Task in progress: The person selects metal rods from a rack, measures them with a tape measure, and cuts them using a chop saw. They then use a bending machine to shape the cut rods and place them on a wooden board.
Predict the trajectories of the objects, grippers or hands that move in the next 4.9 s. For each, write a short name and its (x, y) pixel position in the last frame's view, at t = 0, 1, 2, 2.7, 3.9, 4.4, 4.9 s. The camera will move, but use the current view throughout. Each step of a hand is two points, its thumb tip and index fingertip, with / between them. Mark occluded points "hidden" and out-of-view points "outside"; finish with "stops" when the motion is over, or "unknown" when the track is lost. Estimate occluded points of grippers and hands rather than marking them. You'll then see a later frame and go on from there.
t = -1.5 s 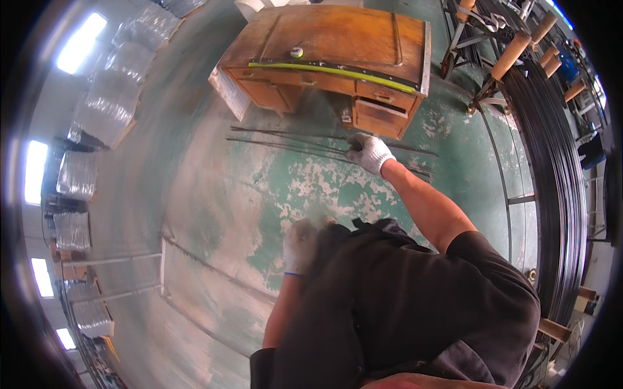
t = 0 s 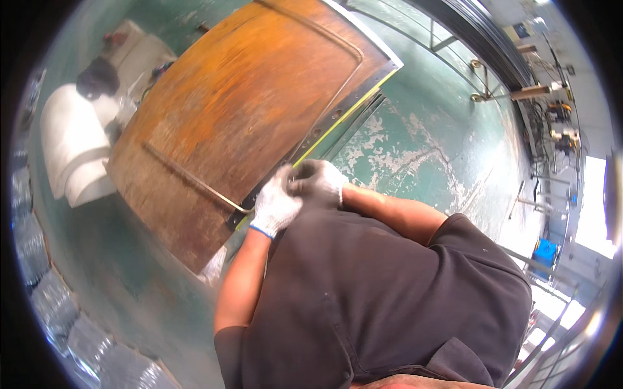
green and silver tape measure: (291, 178) (244, 258) (231, 257) (222, 241) (221, 237) stops
left hand: (295, 192)/(289, 166) (243, 238)/(242, 245) (234, 238)/(234, 244) (228, 230)/(231, 237) stops
right hand: (292, 183)/(295, 179) (312, 113)/(309, 119) (307, 115)/(305, 122) (316, 123)/(321, 121) stops

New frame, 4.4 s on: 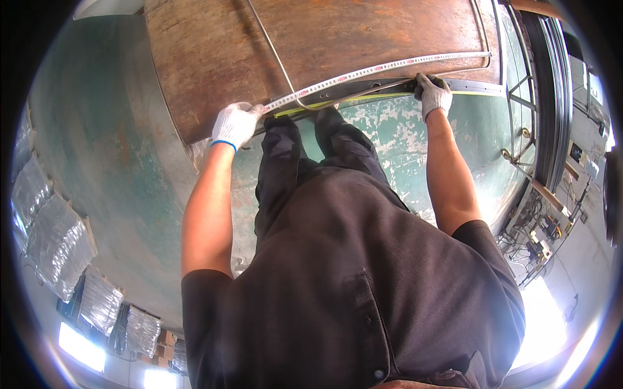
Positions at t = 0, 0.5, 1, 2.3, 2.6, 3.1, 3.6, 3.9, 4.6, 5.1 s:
green and silver tape measure: (249, 113) (250, 113) (250, 123) (259, 103) (301, 134) (271, 107) (242, 83) stops
U-shaped bent metal rod: (401, 84) (404, 83) (404, 82) (413, 85) (413, 85) (413, 85) (440, 84) (415, 76) (454, 81) (467, 83)
left hand: (263, 104)/(254, 115) (263, 105)/(253, 116) (265, 111)/(258, 119) (270, 77)/(272, 68) (304, 104)/(304, 92) (229, 67)/(213, 62) (304, 88)/(290, 76) (374, 83)/(370, 70) (433, 66)/(425, 63) (477, 80)/(473, 76)
right hand: (419, 73)/(422, 75) (419, 73)/(423, 76) (417, 75)/(419, 79) (382, 167)/(383, 165) (382, 123)/(388, 111) (383, 93)/(381, 82) (393, 94)/(395, 80) (515, 212)/(511, 199) (566, 174)/(561, 164) (535, 102)/(533, 101)

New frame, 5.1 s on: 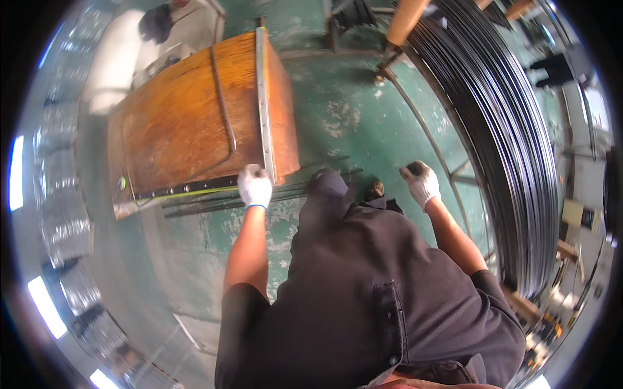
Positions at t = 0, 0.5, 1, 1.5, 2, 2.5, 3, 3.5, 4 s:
U-shaped bent metal rod: (180, 182) (180, 182) (182, 166) (232, 91) (255, 83) (262, 84) (263, 86) (218, 40) (203, 91)
left hand: (261, 171)/(256, 167) (252, 170)/(247, 168) (259, 169)/(255, 166) (245, 141)/(236, 140) (266, 136)/(263, 137) (277, 134)/(269, 138) (276, 134)/(269, 137) (245, 84)/(241, 88) (110, 61)/(108, 55)
right hand: (402, 170)/(407, 171) (262, 148)/(251, 144) (251, 126)/(249, 128) (275, 18)/(275, 19) (264, 19)/(263, 18) (266, 22)/(266, 22) (267, 27)/(268, 29) outside (225, 93)/(234, 97)

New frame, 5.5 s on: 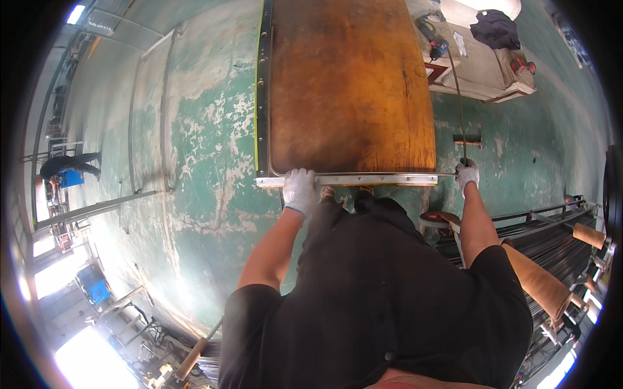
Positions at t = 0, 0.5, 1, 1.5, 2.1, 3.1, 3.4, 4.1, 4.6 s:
U-shaped bent metal rod: (368, 173) (366, 172) (369, 171) (368, 171) (367, 170) (364, 173) (362, 172) (382, 173) (358, 166)
left hand: (315, 183)/(311, 177) (313, 181)/(307, 178) (319, 187)/(310, 177) (318, 188)/(309, 177) (312, 181)/(309, 178) (307, 183)/(306, 178) (311, 182)/(310, 177) (312, 179)/(305, 173) (234, 182)/(233, 177)
right hand: (459, 164)/(461, 158) (456, 163)/(460, 156) (456, 165)/(460, 158) (458, 165)/(460, 159) (455, 164)/(458, 156) (394, 182)/(393, 172) (396, 182)/(395, 171) (493, 140)/(484, 143) (603, 230)/(590, 217)

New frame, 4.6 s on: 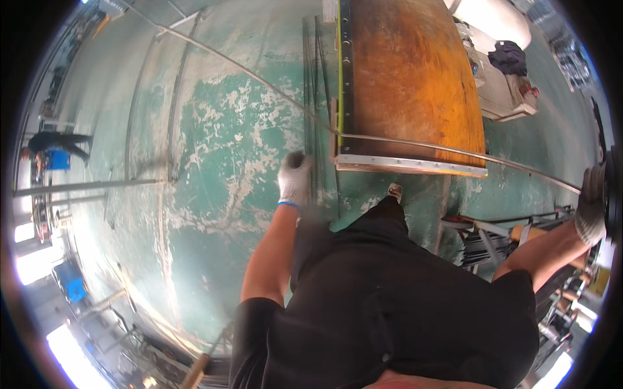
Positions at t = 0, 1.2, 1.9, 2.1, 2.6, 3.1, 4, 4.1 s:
U-shaped bent metal rod: (458, 151) outside outside outside outside stops
left hand: (307, 157)/(301, 152) (207, 19)/(206, 18) outside outside outside outside stops

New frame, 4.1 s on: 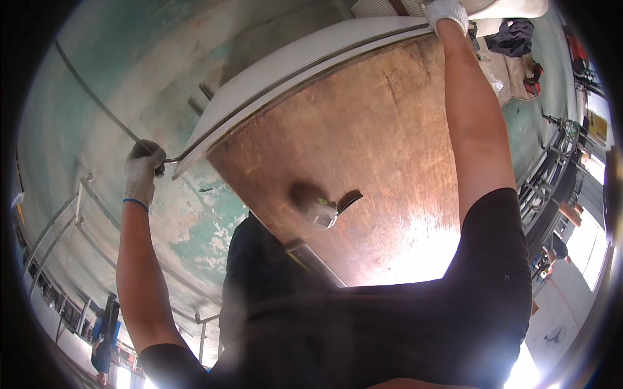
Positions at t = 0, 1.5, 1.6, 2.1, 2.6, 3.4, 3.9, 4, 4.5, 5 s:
U-shaped bent metal rod: (287, 79) (290, 75) (291, 76) (288, 76) (294, 72) (298, 71) (266, 135) (262, 149) (220, 60) hidden
left hand: (160, 152)/(158, 149) (160, 150)/(158, 148) (160, 149)/(158, 148) (163, 145)/(161, 143) (162, 144)/(160, 144) (161, 148)/(158, 147) (147, 192)/(144, 192) (155, 208)/(151, 206) (135, 151)/(134, 146) (192, 215)/(191, 204)
right hand: outside outside outside outside (430, 1)/(436, 0) outside (481, 23)/(471, 12) (472, 24)/(462, 8) outside (301, 272)/(308, 263)

